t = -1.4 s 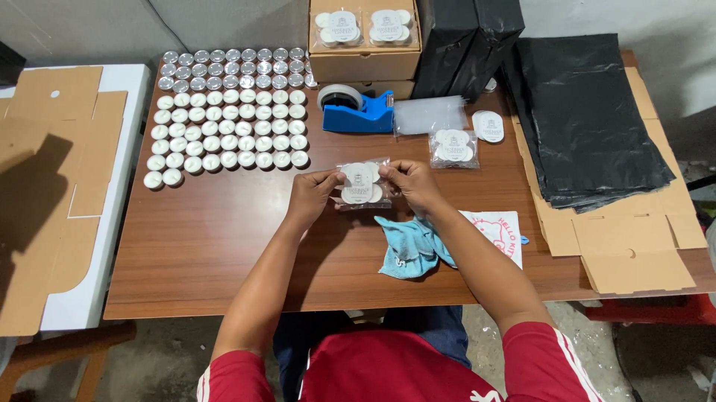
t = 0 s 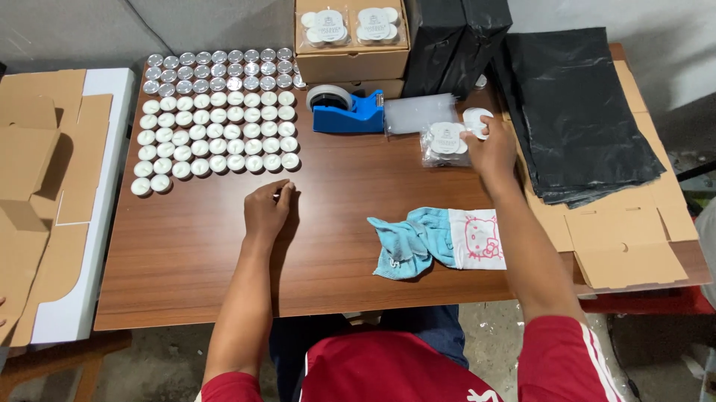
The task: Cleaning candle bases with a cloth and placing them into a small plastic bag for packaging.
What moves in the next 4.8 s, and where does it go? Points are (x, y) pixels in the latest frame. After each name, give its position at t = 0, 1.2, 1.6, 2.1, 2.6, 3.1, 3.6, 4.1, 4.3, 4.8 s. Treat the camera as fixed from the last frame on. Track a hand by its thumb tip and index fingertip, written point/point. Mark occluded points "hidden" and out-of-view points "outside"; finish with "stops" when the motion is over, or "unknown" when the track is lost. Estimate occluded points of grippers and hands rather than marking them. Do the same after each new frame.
blue and white Hello Kitty cloth: (442, 240) (458, 229) (453, 226) (436, 218) (430, 218) (426, 219) stops
white tealight candle in metal cup: (161, 183) (164, 179) (196, 193) (313, 194) (361, 189) (361, 191) stops
left hand: (290, 185)/(288, 183) (180, 185)/(156, 176) (207, 198)/(202, 204) (320, 201)/(314, 185) (359, 199)/(360, 178) (358, 197)/(359, 180) (363, 199)/(362, 182) stops
right hand: (463, 134)/(482, 119) (399, 206)/(404, 202) (389, 206)/(400, 199) (374, 198)/(377, 188) (369, 195)/(367, 183) (369, 197)/(367, 184) (369, 202)/(365, 192) (369, 196)/(367, 188) stops

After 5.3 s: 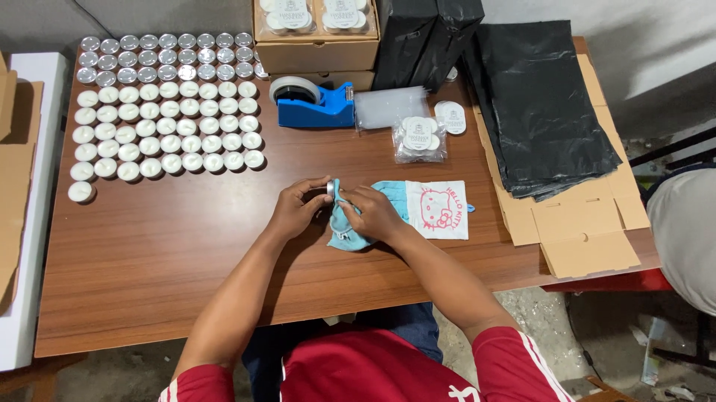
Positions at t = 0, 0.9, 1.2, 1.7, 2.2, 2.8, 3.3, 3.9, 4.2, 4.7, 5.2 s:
right hand: (340, 203)/(336, 193) (341, 189)/(336, 179) (340, 192)/(334, 179) (340, 190)/(335, 180) (337, 197)/(334, 186) (336, 199)/(332, 188) (339, 190)/(334, 179) (338, 198)/(335, 188) (341, 196)/(337, 185) (343, 202)/(336, 191) (339, 199)/(332, 186)

